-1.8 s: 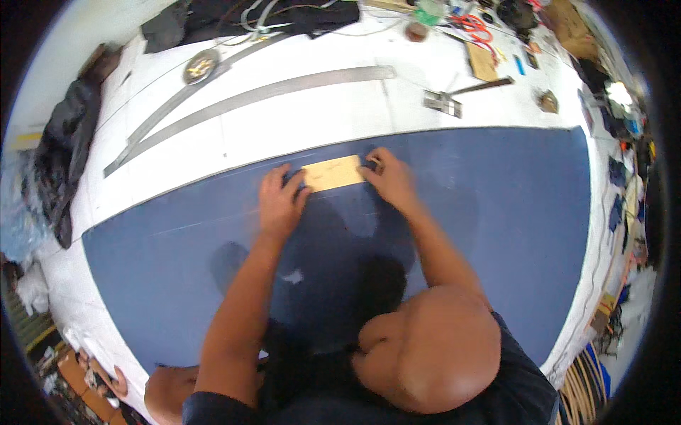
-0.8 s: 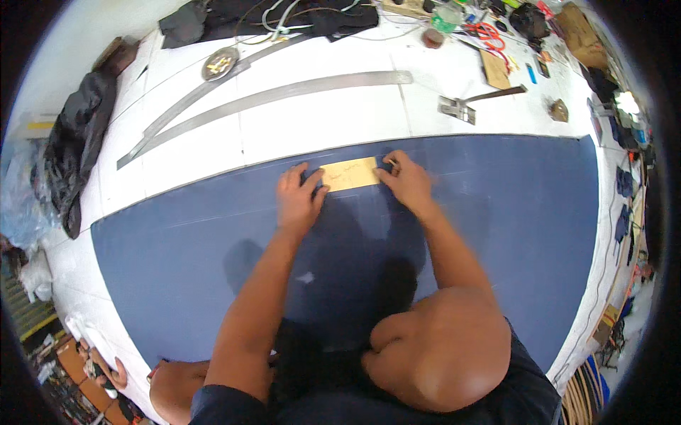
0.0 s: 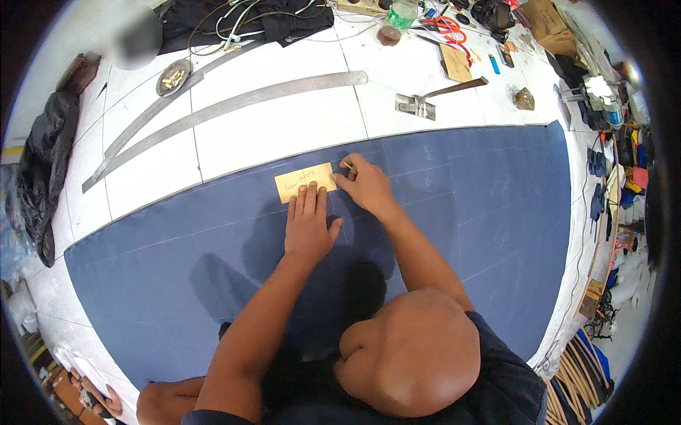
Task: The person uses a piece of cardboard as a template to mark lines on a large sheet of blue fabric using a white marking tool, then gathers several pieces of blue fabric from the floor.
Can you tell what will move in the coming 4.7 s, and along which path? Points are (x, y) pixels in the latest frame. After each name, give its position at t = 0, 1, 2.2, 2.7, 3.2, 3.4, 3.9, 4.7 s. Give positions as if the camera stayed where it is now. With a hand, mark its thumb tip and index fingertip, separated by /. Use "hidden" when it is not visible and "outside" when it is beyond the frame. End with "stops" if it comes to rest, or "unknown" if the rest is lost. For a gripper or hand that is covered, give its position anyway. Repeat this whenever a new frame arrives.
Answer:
rectangular cardboard template: (305, 182) (306, 179) (300, 183) (306, 182) (316, 183) (316, 182) (316, 181) (253, 194)
thin marking pencil: (349, 167) (291, 192) hidden (346, 160) (331, 196) (305, 200) (296, 200) (366, 194)
left hand: (339, 221)/(322, 189) (350, 233)/(328, 193) (351, 233)/(326, 195) (346, 219)/(323, 186) (324, 170)/(318, 178) (320, 165)/(314, 182) (318, 166)/(312, 182) (273, 217)/(264, 198)
right hand: (336, 177)/(345, 169) (286, 196)/(285, 195) (280, 174)/(281, 170) (340, 165)/(339, 160) (325, 200)/(323, 193) (300, 204)/(297, 197) (297, 206)/(294, 199) (360, 194)/(353, 188)

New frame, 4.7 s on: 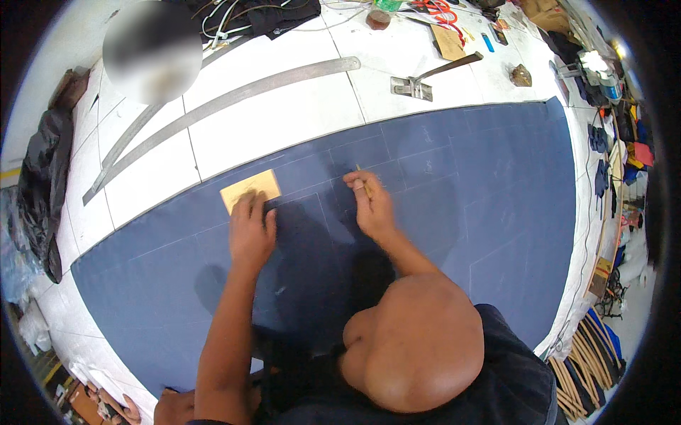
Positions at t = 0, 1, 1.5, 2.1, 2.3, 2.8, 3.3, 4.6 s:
rectangular cardboard template: (250, 191) (255, 196) (235, 197) (237, 190) (234, 189) (231, 189) stops
thin marking pencil: (364, 182) (306, 195) (273, 194) hidden hidden hidden hidden hidden
left hand: (272, 213)/(262, 195) (282, 224)/(272, 199) (265, 225)/(257, 201) (255, 213)/(247, 190) (253, 209)/(244, 186) (251, 210)/(243, 186) (245, 217)/(238, 193) (252, 221)/(240, 196)
right hand: (357, 182)/(350, 176) (307, 203)/(295, 197) (282, 215)/(276, 207) (270, 218)/(271, 203) (267, 219)/(268, 203) (269, 216)/(265, 201) (266, 218)/(265, 204) (263, 220)/(260, 205)

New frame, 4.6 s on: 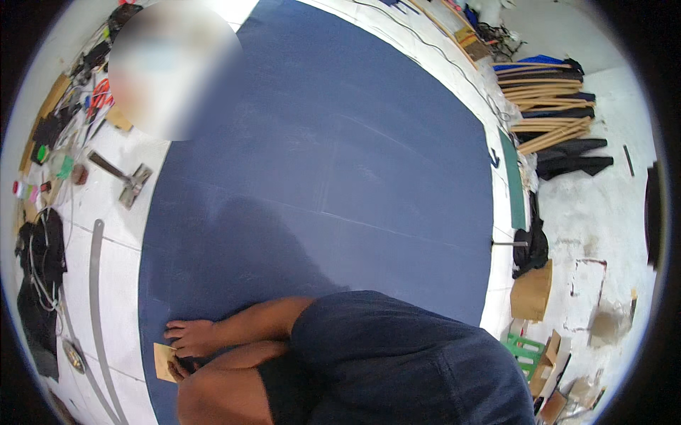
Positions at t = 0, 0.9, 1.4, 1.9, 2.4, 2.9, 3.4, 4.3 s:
rectangular cardboard template: (166, 362) (170, 355) (168, 348) stops
thin marking pencil: hidden (188, 335) (183, 322) (184, 324) (185, 326) (188, 324) (188, 322) (168, 312)
left hand: (194, 358)/(172, 355) (202, 351)/(178, 349) (199, 343)/(173, 344) stops
right hand: (190, 358)/(179, 352) (198, 337)/(185, 340) (198, 326)/(185, 331) (196, 327)/(184, 332) (194, 327)/(183, 334) (197, 325)/(184, 331) (196, 322)/(183, 331) (175, 322)/(161, 318)

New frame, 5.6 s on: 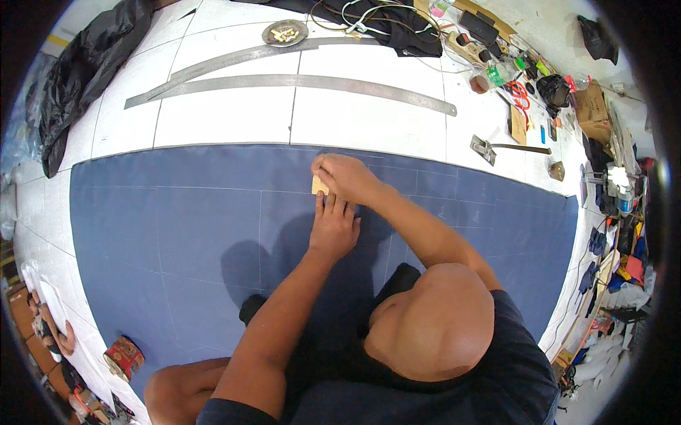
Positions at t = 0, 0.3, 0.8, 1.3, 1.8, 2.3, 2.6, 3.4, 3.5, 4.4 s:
rectangular cardboard template: (328, 186) (329, 183) (337, 183) (336, 181) (281, 175) (283, 176) (284, 176) (279, 178) (278, 180) (287, 180)
thin marking pencil: (322, 170) (325, 162) (360, 175) (385, 173) (385, 186) (382, 205) (385, 201) (285, 170) (273, 170) (271, 155)
left hand: (357, 222)/(352, 197) (357, 220)/(353, 195) (356, 220)/(351, 192) (354, 219)/(349, 189) (299, 208)/(294, 184) (299, 210)/(295, 184) (301, 210)/(296, 184) (306, 212)/(298, 187) stops
right hand: (315, 173)/(317, 171) (318, 162)/(320, 161) (354, 175)/(354, 169) (380, 173)/(379, 171) (381, 188)/(378, 182) (375, 205)/(370, 200) (376, 202)/(372, 196) (280, 173)/(279, 169) (266, 175)/(266, 172) (263, 158)/(268, 157)

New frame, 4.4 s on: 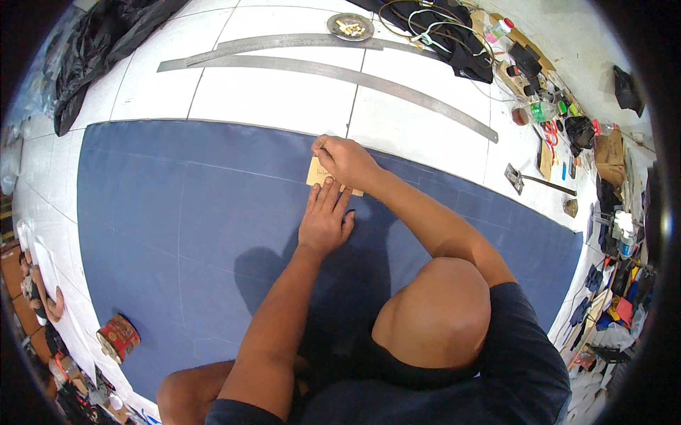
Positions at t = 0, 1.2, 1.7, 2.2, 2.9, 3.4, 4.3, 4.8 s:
rectangular cardboard template: (332, 177) (332, 175) (316, 183) (328, 377) outside outside (392, 372) (387, 212)
thin marking pencil: (322, 150) (395, 168) (462, 244) (485, 387) (530, 394) (556, 395) (548, 353) (437, 216)
left hand: (351, 213)/(347, 190) (344, 209)/(344, 182) (310, 195)/(300, 174) (334, 378)/(317, 371) outside outside (392, 372)/(379, 369) (379, 209)/(375, 190)
right hand: (315, 151)/(317, 151) (388, 168)/(385, 164) (455, 242)/(450, 239) (487, 384)/(478, 385) outside (558, 396)/(551, 392) (549, 353)/(541, 346) (435, 217)/(431, 211)

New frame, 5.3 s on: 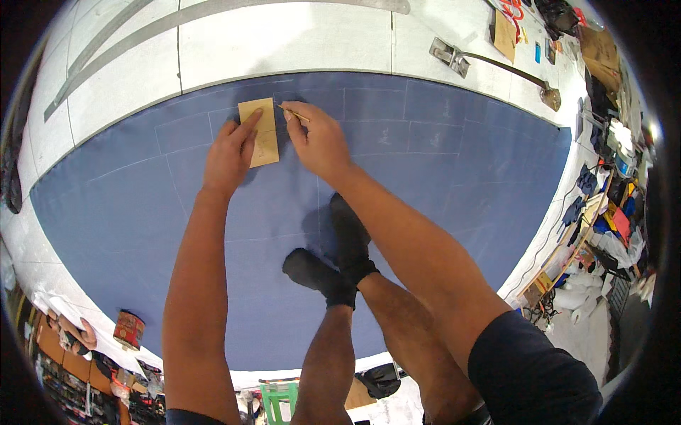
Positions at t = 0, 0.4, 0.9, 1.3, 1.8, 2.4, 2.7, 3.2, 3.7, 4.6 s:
rectangular cardboard template: (259, 133) (260, 132) (261, 131) (244, 136) (269, 384) outside (499, 417) (586, 322) (610, 283) (632, 241)
thin marking pencil: (295, 114) (293, 114) (281, 138) (314, 122) (465, 270) (514, 335) (523, 349) (547, 336) (585, 304) (626, 253)
left hand: (252, 135)/(259, 111) (252, 135)/(262, 110) (254, 137)/(263, 111) (240, 140)/(237, 112) (261, 382)/(230, 365) outside (493, 424)/outside (589, 322)/(607, 301) (612, 282)/(610, 280) (634, 241)/(632, 238)
right hand: (288, 117)/(286, 106) (285, 116)/(284, 107) (282, 142)/(280, 131) (313, 127)/(309, 123) (438, 353)/(439, 348) (472, 370)/(467, 369) (522, 348)/(519, 345) (549, 337)/(546, 332) (521, 331)/(515, 333) (628, 257)/(624, 251)

